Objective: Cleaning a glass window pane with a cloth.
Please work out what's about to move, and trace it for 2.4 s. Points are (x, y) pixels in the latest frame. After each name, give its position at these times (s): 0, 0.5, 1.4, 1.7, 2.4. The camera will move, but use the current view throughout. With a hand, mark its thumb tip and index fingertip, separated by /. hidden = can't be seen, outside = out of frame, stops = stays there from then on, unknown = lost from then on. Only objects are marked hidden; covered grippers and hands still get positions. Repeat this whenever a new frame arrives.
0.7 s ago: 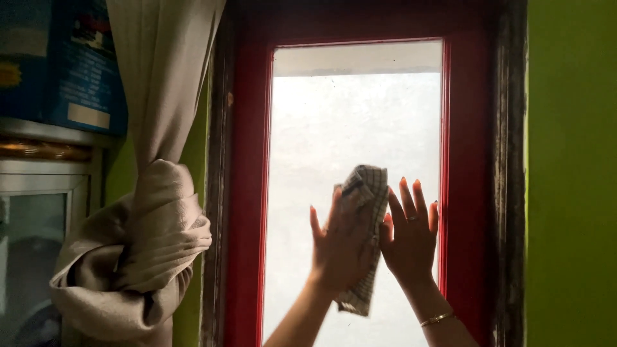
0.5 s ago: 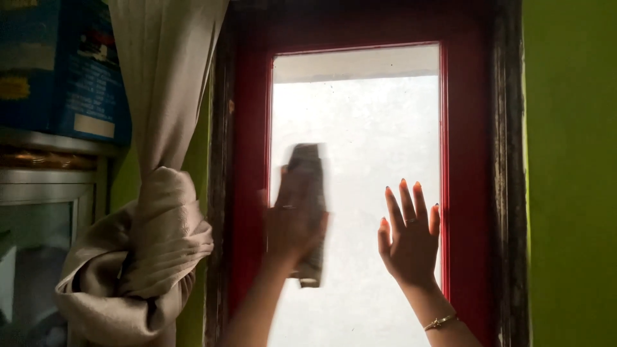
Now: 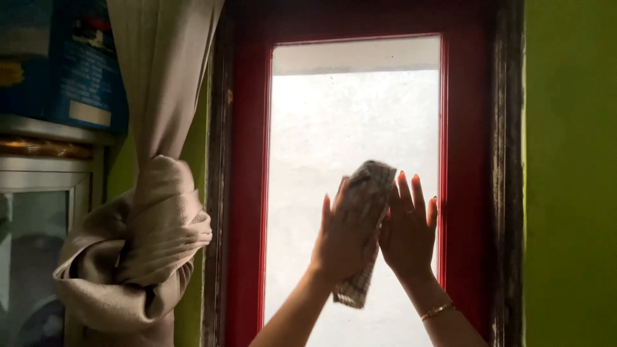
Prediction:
checkered cleaning cloth: (362, 232) (300, 236) (358, 262) (301, 217) (294, 216)
left hand: (374, 231)/(374, 193) (318, 231)/(300, 197) (365, 258)/(357, 218) (324, 215)/(316, 189) (315, 211)/(303, 178)

